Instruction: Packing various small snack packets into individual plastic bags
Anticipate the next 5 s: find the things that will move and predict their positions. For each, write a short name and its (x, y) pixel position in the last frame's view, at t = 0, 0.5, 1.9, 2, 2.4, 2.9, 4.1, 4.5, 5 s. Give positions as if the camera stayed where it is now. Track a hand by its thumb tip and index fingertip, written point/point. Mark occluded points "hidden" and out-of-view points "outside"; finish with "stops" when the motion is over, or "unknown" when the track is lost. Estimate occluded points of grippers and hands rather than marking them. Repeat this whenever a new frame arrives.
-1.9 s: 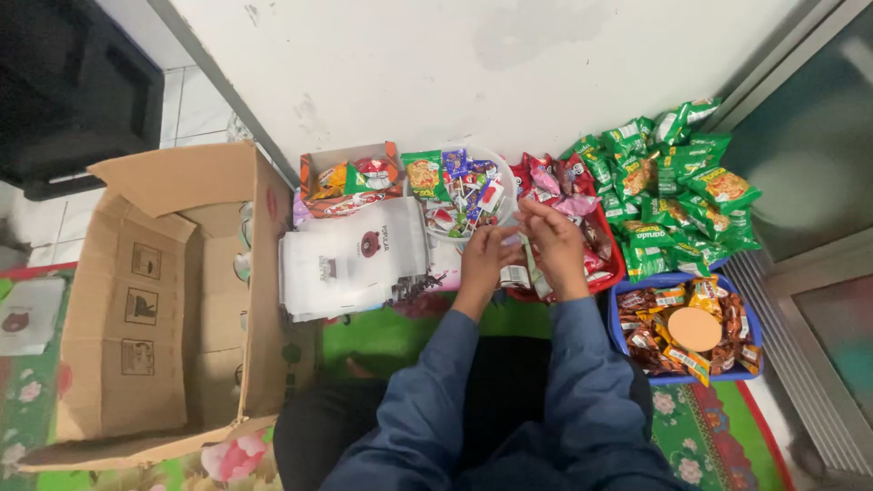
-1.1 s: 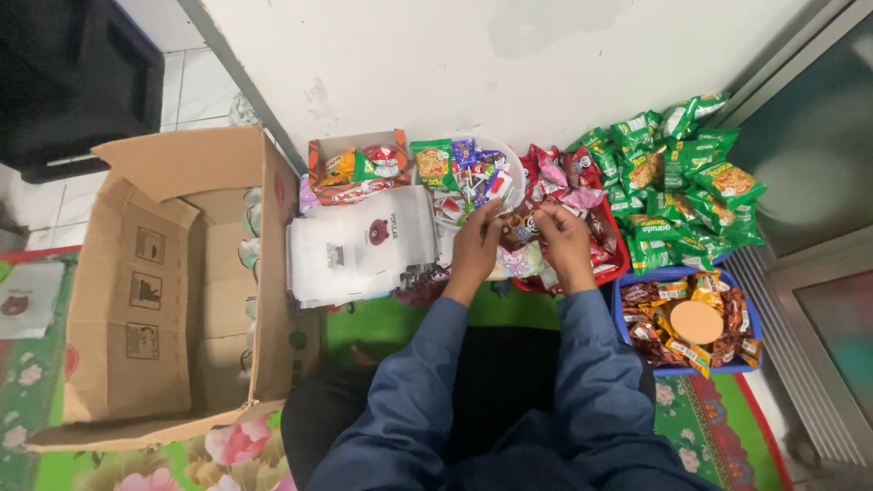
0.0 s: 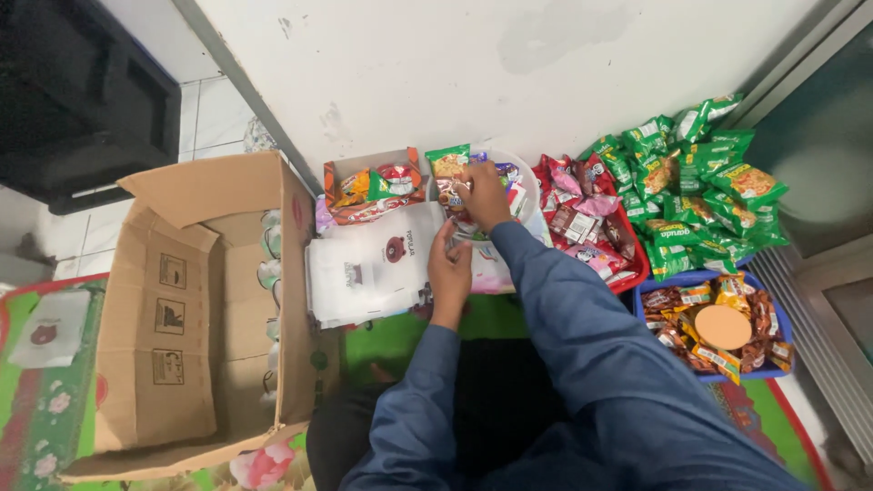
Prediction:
brown chocolate wafer packets: hidden hidden (712, 295) (690, 283) (559, 257) (488, 213) (458, 225) (463, 224) (471, 223)
frosted drawstring bag with bear print: (391, 250) (391, 250) (391, 250) (391, 250) (391, 250) (391, 250) (391, 250) (402, 247) (414, 246)
left hand: (466, 244)/(447, 220) (552, 272)/(550, 247) (575, 286)/(578, 264) (575, 288)/(579, 265) (544, 256)/(532, 240) (476, 253)/(465, 235) (418, 248)/(413, 248) (428, 263)/(424, 262) (409, 269)/(404, 271)
right hand: (456, 189)/(465, 181) (639, 257)/(640, 248) (723, 294)/(752, 292) (708, 292)/(732, 277) (582, 257)/(598, 226) (501, 200)/(498, 189) (466, 227)/(465, 214) (439, 252)/(447, 237) (452, 262)/(450, 246)

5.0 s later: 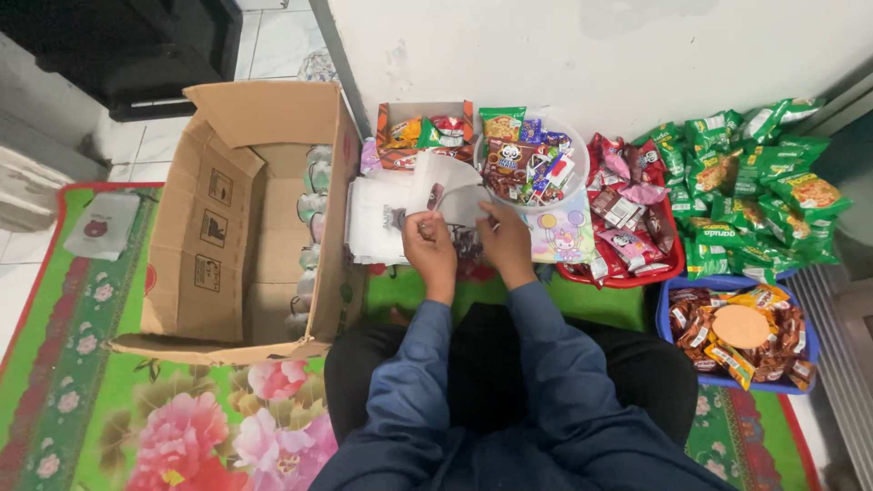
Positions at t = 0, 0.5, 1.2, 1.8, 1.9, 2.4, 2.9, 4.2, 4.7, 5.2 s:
brown panda biscuit packet: (506, 157) (506, 157) (506, 157) (506, 157) hidden hidden hidden (507, 152) (532, 119) (493, 149)
green Garuda peanut packet: (502, 124) (502, 124) (496, 125) (526, 101) (521, 120) (470, 166) (465, 165) (412, 161) (411, 160) (425, 163)
frosted drawstring bag with bear print: (446, 195) (453, 188) (449, 182) (446, 172) (450, 168) (457, 177) (457, 175) (439, 170) (438, 163) (449, 169)
left hand: (438, 217)/(433, 218) (492, 234)/(469, 194) (452, 226)/(432, 146) (458, 215)/(419, 143) (460, 213)/(420, 143) (474, 224)/(476, 162) (416, 168)/(385, 149) (410, 161)/(419, 167) (402, 158)/(424, 172) (417, 161)/(430, 171)
right hand: (480, 219)/(480, 204) (472, 186)/(474, 193) (502, 112)/(498, 105) (542, 111)/(555, 91) (534, 131)/(550, 107) (498, 180)/(496, 154) (524, 147)/(487, 150) (532, 140)/(529, 126) (551, 131)/(560, 122) (512, 155)/(515, 135)

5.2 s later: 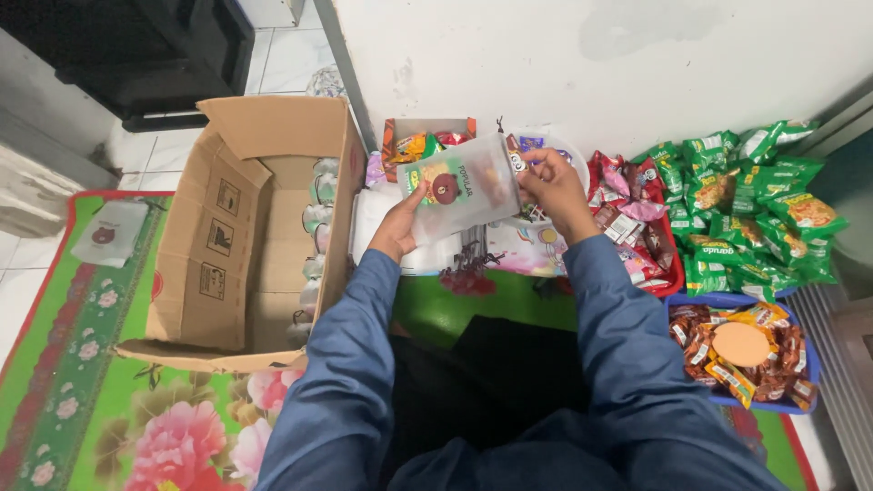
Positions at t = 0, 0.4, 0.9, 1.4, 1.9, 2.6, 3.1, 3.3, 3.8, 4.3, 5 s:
brown panda biscuit packet: (502, 169) (478, 188) (465, 202) (455, 204) (437, 198) (442, 200) (446, 199) (445, 201) (448, 203) (452, 211) hidden
brown chocolate wafer packets: hidden hidden hidden hidden (511, 205) (534, 161) (508, 184) (498, 193) (486, 206) hidden hidden
green Garuda peanut packet: (435, 181) (437, 177) (450, 177) (444, 179) (419, 178) (423, 176) (428, 169) (429, 169) (437, 168) (453, 177) (433, 171)
left hand: (427, 180)/(439, 189) (430, 180)/(441, 191) (443, 186)/(450, 193) (443, 190)/(446, 193) (416, 182)/(431, 183) (420, 192)/(420, 189) (421, 186)/(422, 183) (424, 186)/(423, 182) (424, 189)/(428, 183) (434, 193)/(443, 190) (424, 177)/(435, 178)
right hand: (521, 176)/(525, 157) (518, 187)/(505, 192) (498, 216)/(495, 216) (497, 221)/(500, 230) (513, 206)/(509, 196) (547, 164)/(559, 153) (524, 185)/(531, 165) (525, 192)/(516, 193) (516, 204)/(516, 208) (503, 223)/(493, 222) (512, 197)/(510, 188)

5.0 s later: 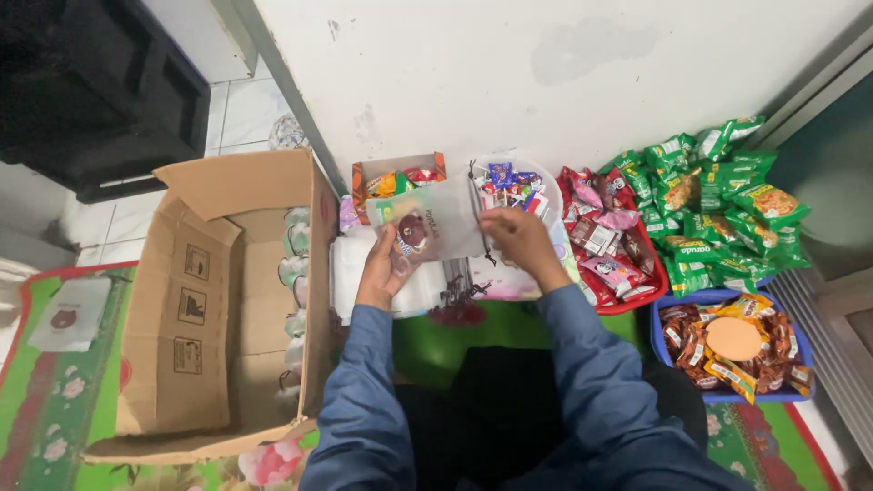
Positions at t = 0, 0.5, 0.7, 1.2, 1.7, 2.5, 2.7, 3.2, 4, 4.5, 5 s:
frosted drawstring bag with bear print: (427, 222) (436, 221) (431, 219) (437, 219) (436, 221) (448, 222) (460, 239) (485, 257) (488, 242) (482, 256) (418, 250)
small purple, white and red candy packet: (501, 173) (499, 175) (505, 176) (495, 183) (470, 213) hidden hidden hidden hidden (479, 225) (410, 228)
left hand: (392, 218)/(403, 216) (400, 227)/(414, 227) (389, 224)/(412, 228) (401, 227)/(413, 221) (403, 230)/(419, 222) (413, 214)/(404, 195) (426, 207)/(417, 201) (406, 207)/(420, 205) (475, 227)/(465, 213) (483, 262)/(473, 228) (418, 270)/(403, 232)
right hand: (481, 227)/(478, 218) (497, 187)/(508, 173) (507, 184)/(508, 178) (487, 203)/(499, 196) (487, 205)/(474, 200) (483, 210)/(492, 183) (505, 214)/(522, 186) (560, 214)/(551, 207) (572, 210)/(565, 198) (492, 238)/(494, 243) (422, 237)/(423, 235)

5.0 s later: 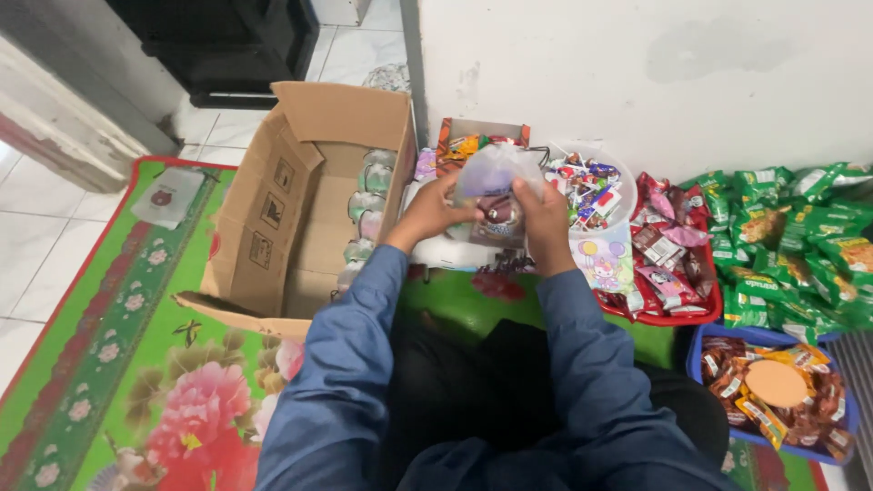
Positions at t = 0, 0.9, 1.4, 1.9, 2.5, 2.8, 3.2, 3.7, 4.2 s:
frosted drawstring bag with bear print: (498, 191) (322, 168) (340, 174) (336, 164) (336, 158) (338, 173) stops
small purple, white and red candy packet: (491, 175) (314, 162) (330, 172) (330, 158) hidden hidden hidden hidden hidden
frosted drawstring bag with bear print: (450, 248) (450, 248) (450, 248) (450, 248) (450, 248) (450, 248) (462, 221) (468, 225) (571, 228)
left hand: (487, 217)/(481, 179) (321, 184)/(298, 170) (327, 190)/(322, 187) (335, 172)/(315, 151) (357, 160)/(336, 141) (415, 139)/(386, 103) (450, 216)/(445, 192) (456, 217)/(439, 218) (564, 288)/(577, 229)
right hand: (504, 181)/(503, 181) (364, 256)/(363, 248) (369, 259)/(361, 250) (368, 255)/(361, 245) (372, 254)/(364, 242) (456, 244)/(453, 240) (471, 256)/(468, 259) (494, 266)/(492, 264) (590, 237)/(591, 225)

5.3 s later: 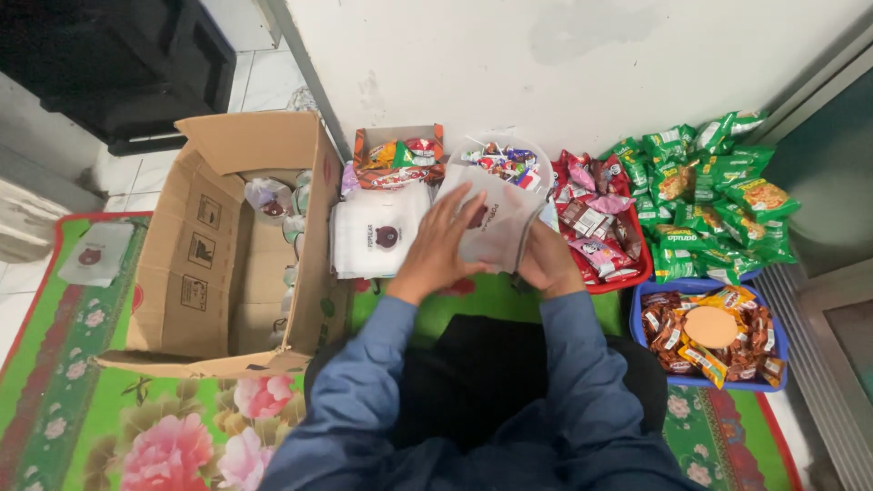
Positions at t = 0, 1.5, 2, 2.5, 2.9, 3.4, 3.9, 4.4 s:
frosted drawstring bag with bear print: (487, 218) (425, 191) (410, 203) stops
green Garuda peanut packet: (764, 198) (764, 198) (766, 191) (685, 194) (588, 214) (497, 162) (469, 159) (472, 156)
left hand: (484, 266)/(485, 190) (523, 195)/(496, 130) (565, 239)/(564, 203) (603, 218)/(603, 199) (544, 210)/(541, 207) (477, 214)/(455, 192) (485, 216)/(476, 196) (514, 229)/(508, 209)
right hand: (526, 201)/(492, 199) (705, 224)/(709, 218) (761, 209)/(775, 201) (712, 189)/(731, 166) (618, 207)/(630, 184) (517, 141)/(510, 135) (477, 146)/(469, 134) (642, 250)/(643, 242)

